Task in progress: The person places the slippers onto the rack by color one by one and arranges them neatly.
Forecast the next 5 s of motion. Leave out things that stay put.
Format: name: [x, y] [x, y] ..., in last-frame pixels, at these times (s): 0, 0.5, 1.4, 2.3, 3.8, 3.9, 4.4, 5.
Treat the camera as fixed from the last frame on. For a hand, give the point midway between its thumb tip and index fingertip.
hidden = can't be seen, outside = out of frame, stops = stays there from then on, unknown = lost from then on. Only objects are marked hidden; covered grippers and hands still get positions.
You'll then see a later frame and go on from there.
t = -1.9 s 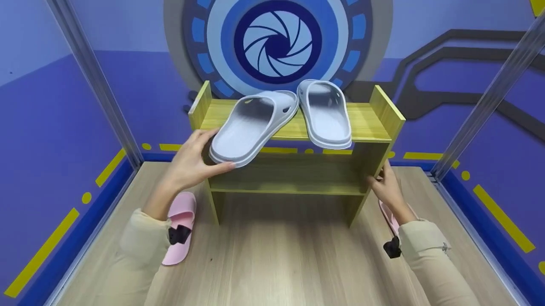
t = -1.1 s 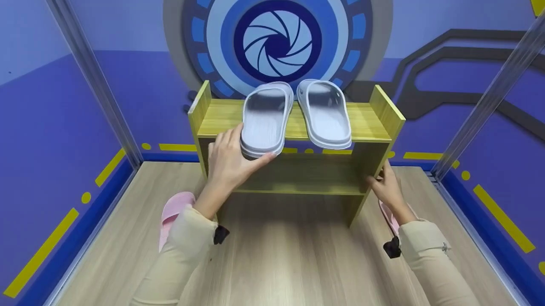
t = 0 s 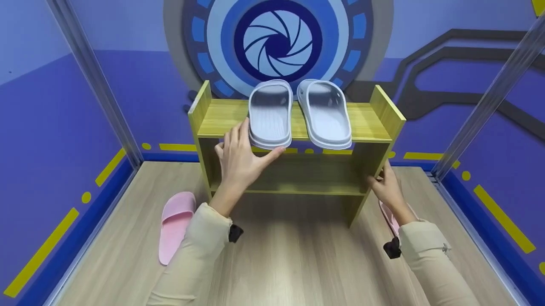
left hand: [269, 137] [251, 146] [212, 171] [190, 195] [180, 222] [180, 223] [181, 228] [181, 228]

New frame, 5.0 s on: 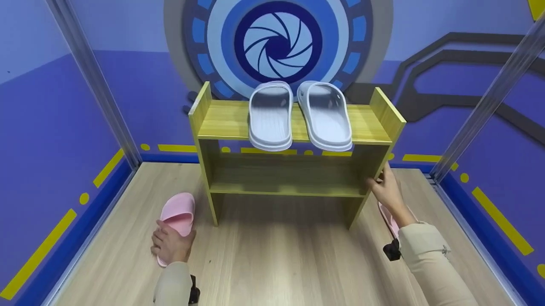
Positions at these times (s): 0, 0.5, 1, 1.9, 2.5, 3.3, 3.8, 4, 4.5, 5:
pink slipper: [175, 228] [175, 229] [176, 227] [175, 230] [174, 238] [179, 245] [193, 242] [201, 239] [215, 235] [228, 232]
left hand: [179, 230] [178, 229] [177, 229] [176, 234] [175, 242] [182, 247] [194, 244] [199, 243] [215, 237] [226, 232]

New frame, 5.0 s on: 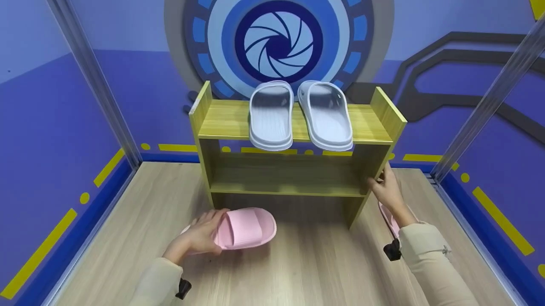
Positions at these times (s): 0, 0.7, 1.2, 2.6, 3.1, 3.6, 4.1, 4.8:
pink slipper: [228, 231] [245, 222] [252, 213] [246, 185] [249, 181] stops
left hand: [227, 232] [239, 225] [246, 215] [249, 194] [252, 189] [246, 194] [232, 202] [239, 208]

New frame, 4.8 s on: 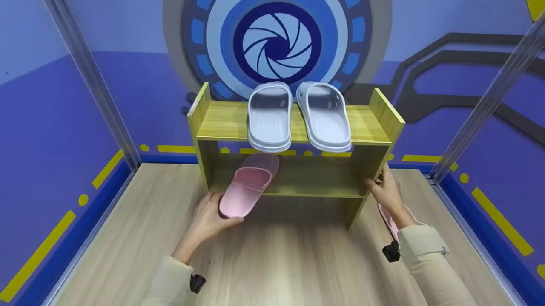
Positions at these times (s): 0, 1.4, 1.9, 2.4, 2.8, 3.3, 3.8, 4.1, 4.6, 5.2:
pink slipper: [250, 184] [262, 177] stops
left hand: [238, 209] [260, 200] [256, 197] [213, 165] [212, 161] [210, 167] stops
right hand: [372, 172] [371, 171] [372, 171] [371, 171] [372, 172] [371, 172] [370, 172] [380, 182] [402, 208] [411, 224]

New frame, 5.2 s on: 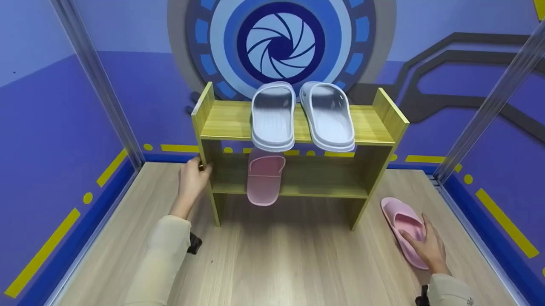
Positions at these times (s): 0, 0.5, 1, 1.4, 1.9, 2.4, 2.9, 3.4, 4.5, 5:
pink slipper: [406, 231] [407, 231] [408, 231] [407, 230] [404, 229] [402, 231] [400, 237] [393, 244] [353, 242] [339, 226]
right hand: [415, 225] [412, 236] [410, 236] [413, 236] [415, 236] [415, 239] [412, 241] [405, 246] [365, 243] [353, 231]

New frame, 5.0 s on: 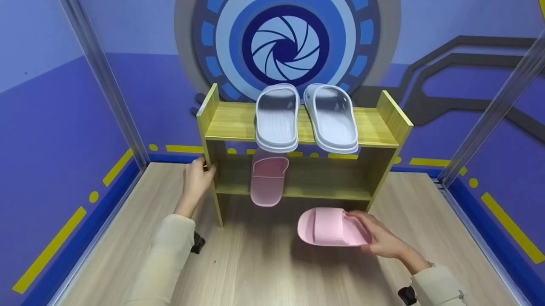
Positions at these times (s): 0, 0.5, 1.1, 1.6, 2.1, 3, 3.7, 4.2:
pink slipper: [341, 228] [338, 215] [334, 194] [336, 187] [337, 184] [340, 187] [322, 181] [319, 179]
right hand: [356, 233] [354, 223] [349, 208] [348, 201] [345, 197] [359, 210] [337, 207] [328, 204]

